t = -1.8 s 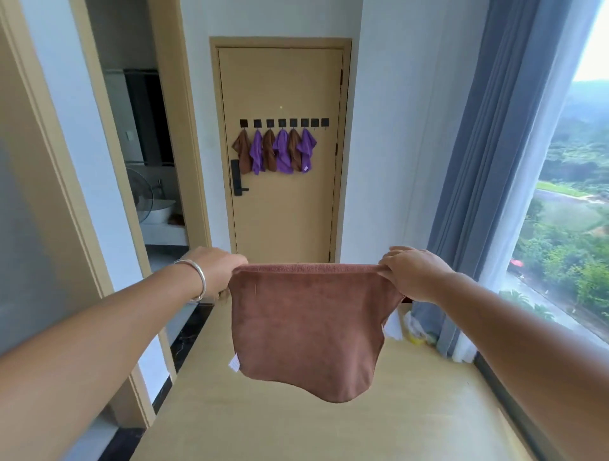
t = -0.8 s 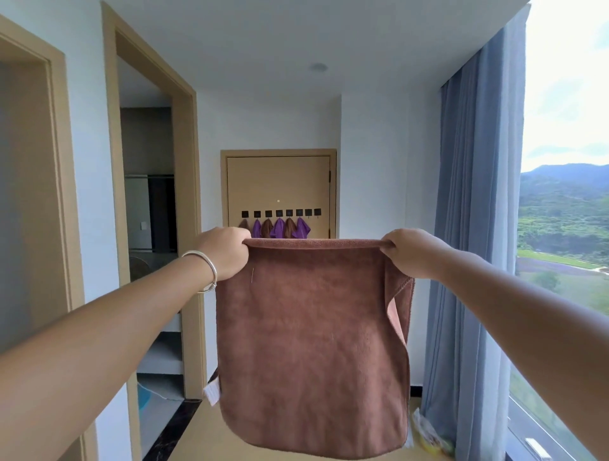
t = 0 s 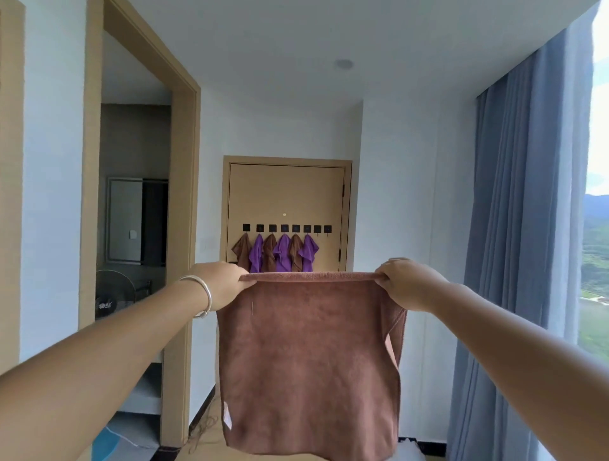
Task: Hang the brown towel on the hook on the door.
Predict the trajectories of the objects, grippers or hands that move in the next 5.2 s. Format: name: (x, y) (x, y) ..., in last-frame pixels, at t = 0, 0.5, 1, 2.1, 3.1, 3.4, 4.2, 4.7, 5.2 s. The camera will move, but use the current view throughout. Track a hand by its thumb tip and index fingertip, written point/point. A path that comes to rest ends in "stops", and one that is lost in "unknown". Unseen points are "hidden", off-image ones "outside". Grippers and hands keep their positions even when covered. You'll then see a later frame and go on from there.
brown towel: (310, 363) (294, 336) (329, 300) (308, 269) (317, 260) (317, 260) (312, 244) (315, 245) (317, 250)
left hand: (257, 273)/(241, 291) (260, 268)/(251, 280) (294, 253)/(287, 262) (284, 244)/(278, 250) (298, 242)/(294, 247) (300, 242)/(297, 247) (299, 238)/(303, 237) (311, 235)/(314, 230) (311, 246)/(312, 245)
right hand: (377, 272)/(376, 282) (351, 271)/(354, 278) (364, 255)/(365, 261) (331, 245)/(333, 250) (333, 242)/(334, 246) (334, 243)/(333, 247) (333, 237)/(328, 236) (323, 236)/(320, 232) (319, 244)/(317, 239)

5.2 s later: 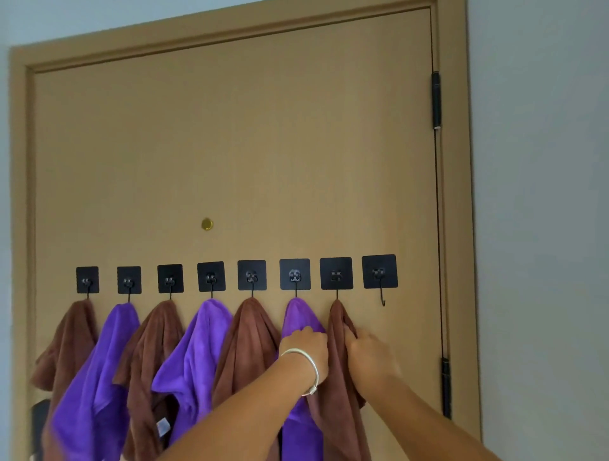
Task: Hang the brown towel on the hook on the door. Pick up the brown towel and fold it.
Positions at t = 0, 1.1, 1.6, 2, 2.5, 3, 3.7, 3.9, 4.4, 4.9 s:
brown towel: (341, 394) (302, 410) (302, 410) hidden hidden hidden hidden hidden hidden hidden
left hand: (315, 357)/(320, 343) (355, 327)/(355, 296) (418, 365)/(438, 331) unknown
right hand: (351, 340)/(341, 314) (433, 359)/(429, 336) (543, 439)/(529, 385) unknown

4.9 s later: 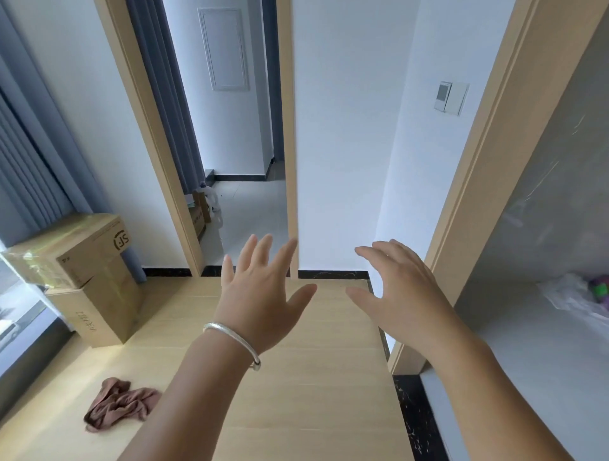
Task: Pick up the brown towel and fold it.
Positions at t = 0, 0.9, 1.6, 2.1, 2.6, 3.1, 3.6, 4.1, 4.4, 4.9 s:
left hand: (315, 278)/(293, 230) (279, 177)/(267, 154) (241, 149)/(224, 133) (174, 168)/(150, 157) (78, 194)/(42, 190) (37, 254)/outside (97, 314)/(75, 334) (154, 381)/(140, 397) (169, 394)/(159, 405) (163, 414)/(157, 416)
right hand: (349, 282)/(355, 242) (298, 184)/(302, 168) (256, 153)/(252, 144) (190, 167)/(179, 159) (96, 190)/(78, 184) (44, 243)/(17, 248) (81, 299)/(56, 313) (136, 362)/(122, 380) (150, 379)/(145, 393) (134, 393)/(136, 399)

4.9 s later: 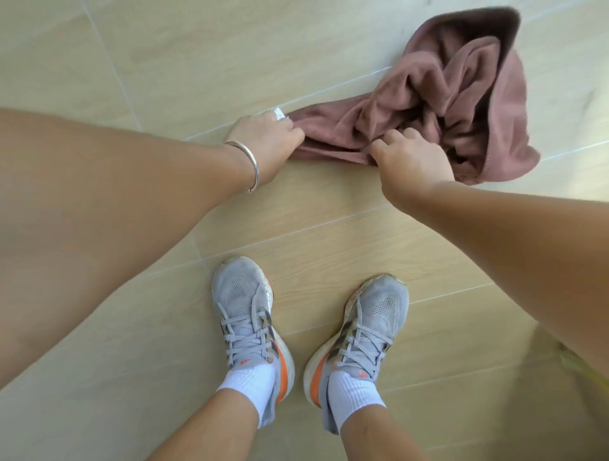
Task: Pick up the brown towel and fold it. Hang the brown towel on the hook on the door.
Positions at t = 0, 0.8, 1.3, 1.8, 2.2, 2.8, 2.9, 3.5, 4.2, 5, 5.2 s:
brown towel: (438, 105) hidden hidden hidden hidden hidden outside (56, 26) (38, 117) hidden hidden

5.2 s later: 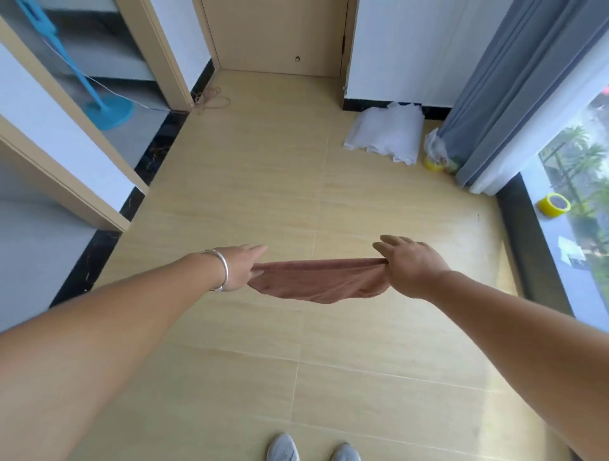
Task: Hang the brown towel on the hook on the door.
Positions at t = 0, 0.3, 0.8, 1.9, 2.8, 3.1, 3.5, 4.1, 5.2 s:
brown towel: (321, 279) (328, 199) outside hidden outside outside outside outside outside
left hand: (261, 267)/(265, 247) (204, 152)/(241, 110) unknown
right hand: (389, 259)/(374, 246) (452, 133)/(417, 112) unknown

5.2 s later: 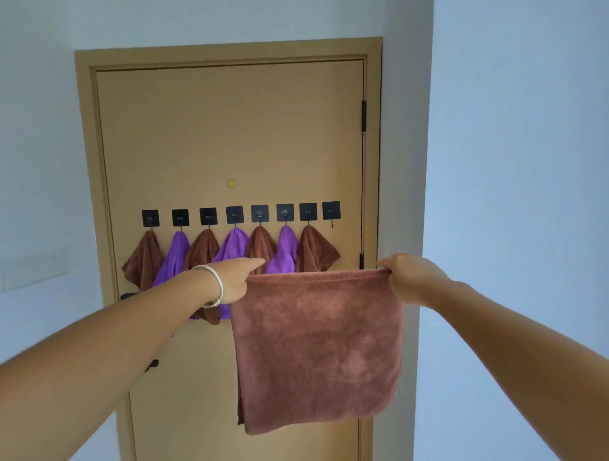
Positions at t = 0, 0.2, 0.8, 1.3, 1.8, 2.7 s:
brown towel: (318, 347) (323, 327) (320, 283) (329, 267) (329, 259) (343, 285)
left hand: (239, 278)/(263, 253) (251, 270)/(271, 250) (278, 236)/(288, 240) (304, 226)/(306, 225) (313, 226)/(317, 221) (332, 263)/(325, 257)
right hand: (401, 271)/(390, 284) (393, 260)/(377, 273) (369, 226)/(353, 228) (351, 222)/(357, 223) (346, 221)/(343, 219) (343, 257)/(344, 253)

